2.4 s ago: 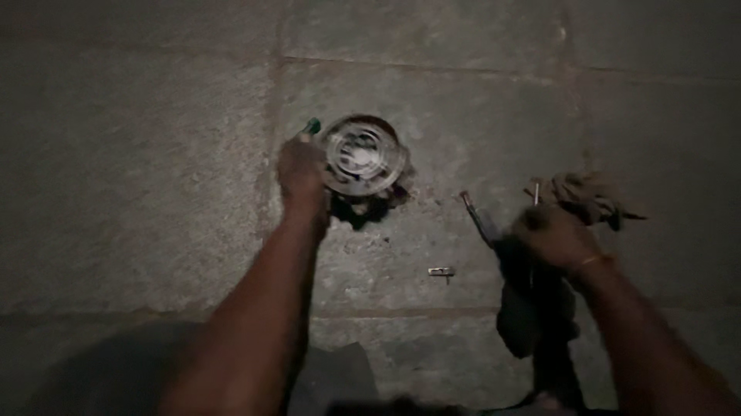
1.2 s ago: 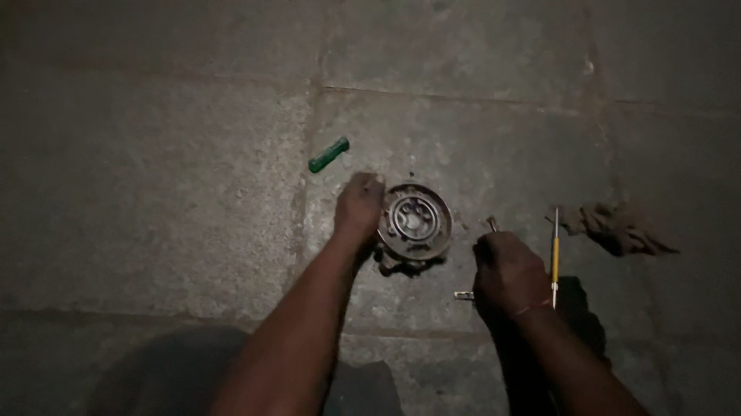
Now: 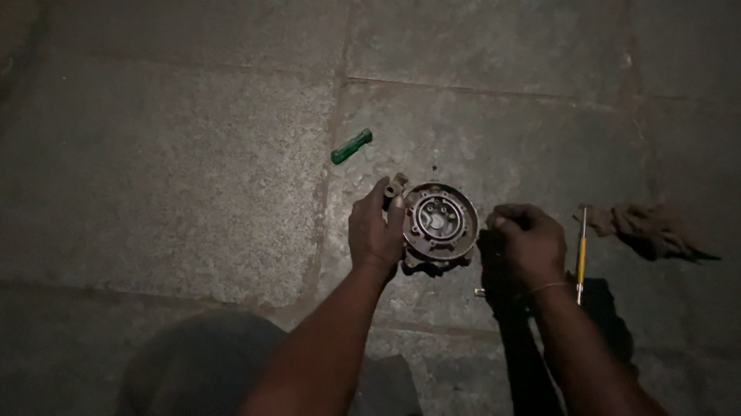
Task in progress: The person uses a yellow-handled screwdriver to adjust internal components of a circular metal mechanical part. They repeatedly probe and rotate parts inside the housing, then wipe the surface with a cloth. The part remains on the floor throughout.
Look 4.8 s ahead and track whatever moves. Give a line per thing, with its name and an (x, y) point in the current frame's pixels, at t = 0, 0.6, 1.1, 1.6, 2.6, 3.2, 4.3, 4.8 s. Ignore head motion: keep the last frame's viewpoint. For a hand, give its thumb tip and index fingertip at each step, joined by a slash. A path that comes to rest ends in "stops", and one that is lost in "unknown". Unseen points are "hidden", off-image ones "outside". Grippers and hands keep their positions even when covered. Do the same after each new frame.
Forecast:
circular metal housing: (438, 222) (433, 222) (418, 218) (416, 216) (435, 217) (439, 218) stops
small dark piece of sandpaper: (492, 222) (473, 188) (425, 177) hidden hidden hidden (453, 250) hidden
left hand: (402, 196)/(386, 174) (438, 273)/(394, 179) (435, 268)/(394, 196) (420, 248)/(401, 202) (421, 252)/(400, 202) (409, 245)/(399, 203) (436, 268)/(395, 200) (423, 257)/(398, 195)
right hand: (498, 220)/(501, 213) (472, 184)/(480, 177) (425, 184)/(421, 172) (423, 219)/(411, 189) (407, 208)/(403, 204) (405, 216)/(405, 209) (451, 254)/(444, 247) (428, 274)/(422, 237)

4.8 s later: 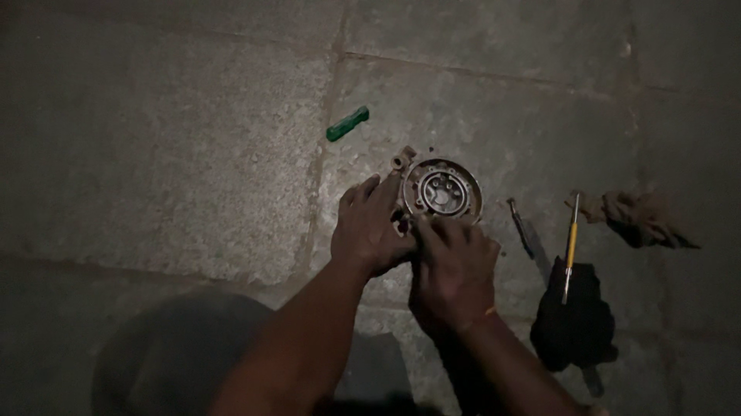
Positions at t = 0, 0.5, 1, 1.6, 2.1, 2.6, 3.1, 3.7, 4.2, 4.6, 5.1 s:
left hand: (418, 236)/(396, 173) (411, 240)/(393, 176) (403, 224)/(392, 173) (409, 224)/(399, 171) (430, 243)/(402, 174) (432, 244)/(398, 174) (434, 246)/(402, 179) (437, 249)/(399, 180) (438, 250)/(400, 179) (432, 245)/(401, 179) (432, 243)/(403, 177)
right hand: (424, 253)/(420, 216) (401, 258)/(424, 207) (387, 237)/(417, 178) (390, 220)/(422, 172) (416, 217)/(448, 169) (425, 232)/(454, 177) (436, 238)/(464, 183) (485, 176)/(485, 169) (460, 250)/(460, 208) (414, 265)/(450, 204) (417, 267)/(450, 209)

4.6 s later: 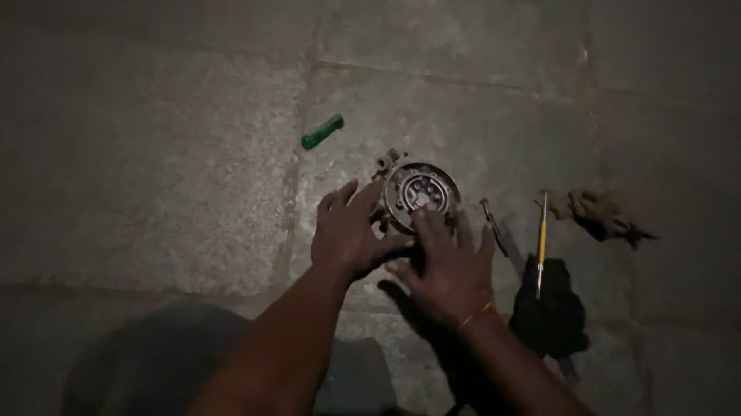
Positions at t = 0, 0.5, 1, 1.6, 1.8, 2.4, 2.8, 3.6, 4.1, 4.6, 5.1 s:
left hand: (409, 245)/(377, 183) (409, 244)/(379, 180) (406, 242)/(374, 182) (410, 246)/(378, 182) (412, 248)/(375, 184) (391, 237)/(376, 183) (386, 237)/(377, 184) (384, 236)/(376, 185) (388, 229)/(377, 183) (405, 237)/(382, 182) (417, 237)/(393, 146)
right hand: (392, 266)/(425, 205) (396, 268)/(425, 210) (390, 267)/(428, 207) (387, 268)/(424, 207) (400, 253)/(425, 209) (374, 269)/(399, 212) (364, 280)/(398, 212) (354, 264)/(396, 194) (355, 233)/(397, 174) (402, 228)/(434, 178) (448, 217)/(455, 189)

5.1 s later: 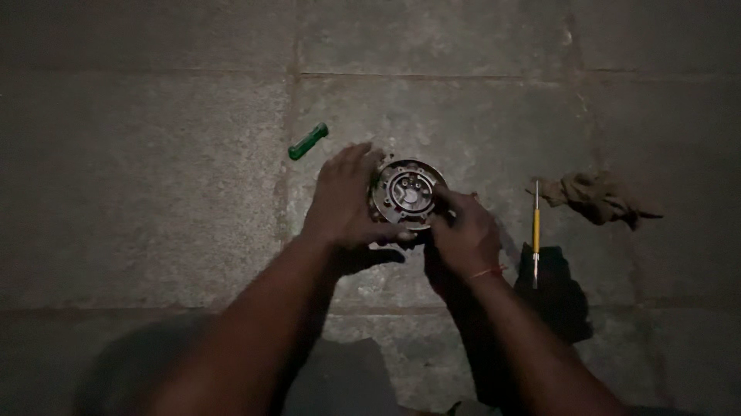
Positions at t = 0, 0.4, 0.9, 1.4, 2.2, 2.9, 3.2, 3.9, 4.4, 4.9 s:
circular metal housing: (409, 195) (407, 203) (403, 210) stops
small dark piece of sandpaper: (440, 199) (462, 190) (436, 223) (425, 229) (423, 222) hidden hidden hidden hidden hidden
left hand: (405, 237)/(374, 149) (405, 255)/(379, 161) (409, 269)/(375, 176) (414, 263)/(382, 173) (413, 261)/(383, 172) (415, 256)/(383, 171) (412, 258)/(386, 171) (414, 257)/(387, 171) (410, 250)/(385, 168) (413, 260)/(386, 174)
right hand: (437, 214)/(441, 186) (463, 186)/(466, 179) (438, 220)/(443, 216) (423, 224)/(427, 232) (420, 220)/(429, 227) (407, 195)/(447, 192) (407, 188)/(446, 188) (405, 194)/(443, 196) (406, 208)/(449, 203) (410, 192)/(459, 187)

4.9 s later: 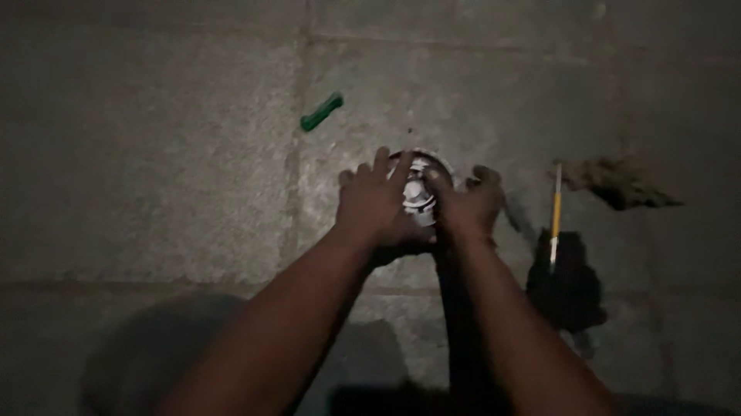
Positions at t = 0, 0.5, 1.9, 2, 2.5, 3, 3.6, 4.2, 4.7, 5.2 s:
circular metal housing: (419, 190) (420, 187) (429, 192) (428, 190) (428, 193) (430, 190) (431, 192) (434, 191) (433, 195) (428, 192)
left hand: (429, 243)/(404, 151) (431, 241)/(405, 149) (432, 249)/(410, 147) (433, 246)/(410, 146) (432, 246)/(413, 150) (432, 248)/(413, 148) (435, 248)/(418, 153) (443, 246)/(413, 142) (419, 254)/(428, 146) (432, 244)/(398, 142)
right hand: (427, 171)/(478, 168) (423, 172)/(463, 171) (435, 180)/(476, 181) (435, 179)/(473, 183) (444, 172)/(475, 178) (440, 173)/(478, 179) (439, 167)/(462, 170) (454, 197)/(472, 190) (472, 180)/(476, 180) (441, 197)/(452, 197)

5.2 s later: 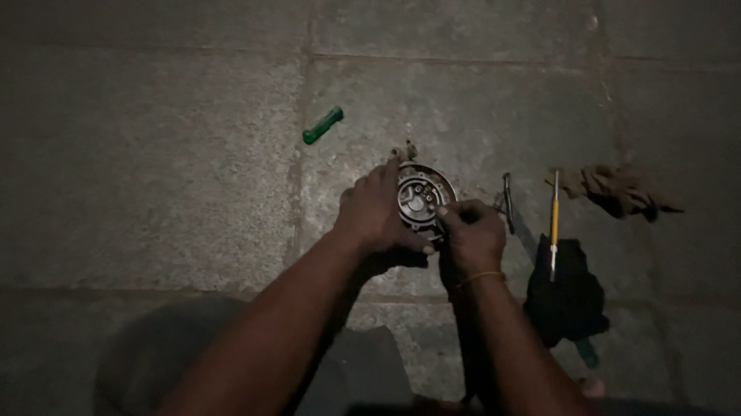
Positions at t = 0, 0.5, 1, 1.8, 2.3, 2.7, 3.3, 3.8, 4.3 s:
small dark piece of sandpaper: (447, 213) hidden hidden hidden hidden hidden (451, 213) (453, 220) (469, 210)
left hand: (426, 251)/(392, 154) (426, 255)/(398, 154) (425, 251)/(391, 152) (427, 253)/(392, 154) (429, 251)/(396, 155) (429, 249)/(398, 154) (419, 249)/(415, 147) (424, 254)/(415, 152) (421, 257)/(420, 158)
right hand: (435, 205)/(446, 205) (429, 187)/(466, 191) (432, 189)/(469, 195) (435, 188)/(473, 190) (439, 195)/(470, 199) (437, 193)/(473, 199) (445, 204)/(466, 205) (451, 212)/(464, 211) (474, 193)/(479, 198)

